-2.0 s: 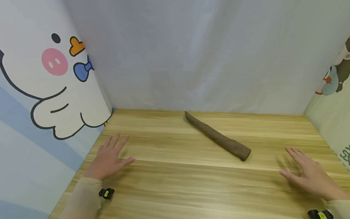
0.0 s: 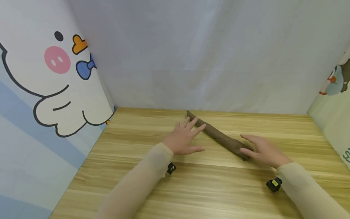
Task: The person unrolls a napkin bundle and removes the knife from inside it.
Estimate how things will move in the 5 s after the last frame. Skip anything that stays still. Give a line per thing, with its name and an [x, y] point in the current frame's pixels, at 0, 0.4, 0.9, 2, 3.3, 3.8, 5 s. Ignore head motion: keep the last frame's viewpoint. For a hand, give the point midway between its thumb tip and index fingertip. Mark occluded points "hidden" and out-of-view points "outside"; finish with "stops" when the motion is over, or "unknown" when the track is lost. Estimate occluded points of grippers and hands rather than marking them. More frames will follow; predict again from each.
brown cloth napkin: [221, 138] [222, 138] [223, 139] [219, 141] [206, 149] [205, 148] [202, 153]
left hand: [202, 135] [216, 139] [218, 139] [216, 138] [204, 146] [208, 166] [201, 174]
right hand: [234, 141] [232, 144] [233, 145] [229, 152] [207, 166] [205, 142] [200, 147]

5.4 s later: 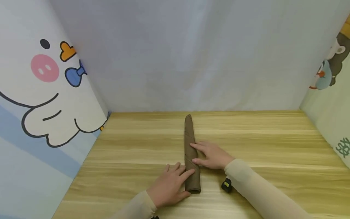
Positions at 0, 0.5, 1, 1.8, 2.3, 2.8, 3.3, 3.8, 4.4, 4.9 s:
brown cloth napkin: [191, 155] [184, 154] [182, 152] stops
left hand: [190, 177] [182, 176] [179, 174] [177, 166] unknown
right hand: [189, 150] [182, 149] [180, 147] [181, 148] [189, 161] [185, 165] [183, 167] [183, 169] [183, 170] [183, 167]

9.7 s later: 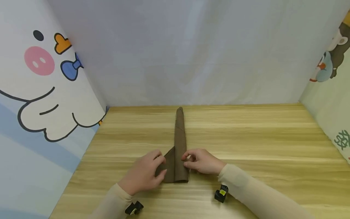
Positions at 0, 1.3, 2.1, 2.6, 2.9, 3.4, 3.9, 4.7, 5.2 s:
brown cloth napkin: [179, 152] [177, 155] [161, 156] [148, 157] [147, 156] [147, 155] [147, 155] [151, 155] [155, 155]
left hand: [165, 163] [153, 166] [138, 165] [127, 167] [126, 166] [132, 162] [140, 161] stops

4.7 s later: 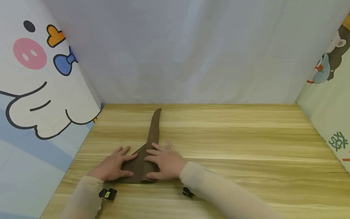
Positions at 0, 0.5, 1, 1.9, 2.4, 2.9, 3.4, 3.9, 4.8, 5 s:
brown cloth napkin: [147, 155] [151, 154] [151, 154] [151, 154] [152, 154] [155, 154] [157, 154] stops
right hand: [145, 164] [158, 164] [154, 162] [144, 164] [150, 161] [156, 160] [163, 159] unknown

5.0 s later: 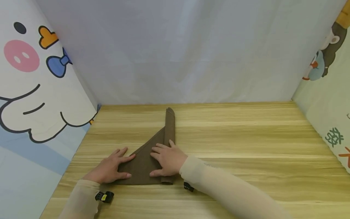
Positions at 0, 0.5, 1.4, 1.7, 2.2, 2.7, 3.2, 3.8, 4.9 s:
brown cloth napkin: [155, 155] [156, 154] [160, 154] [163, 154] [165, 154] [164, 155] [163, 155] [165, 155] [170, 154]
right hand: [150, 160] [153, 161] [168, 158] [176, 158] [183, 158] [180, 157] [165, 161] [173, 161] [189, 158]

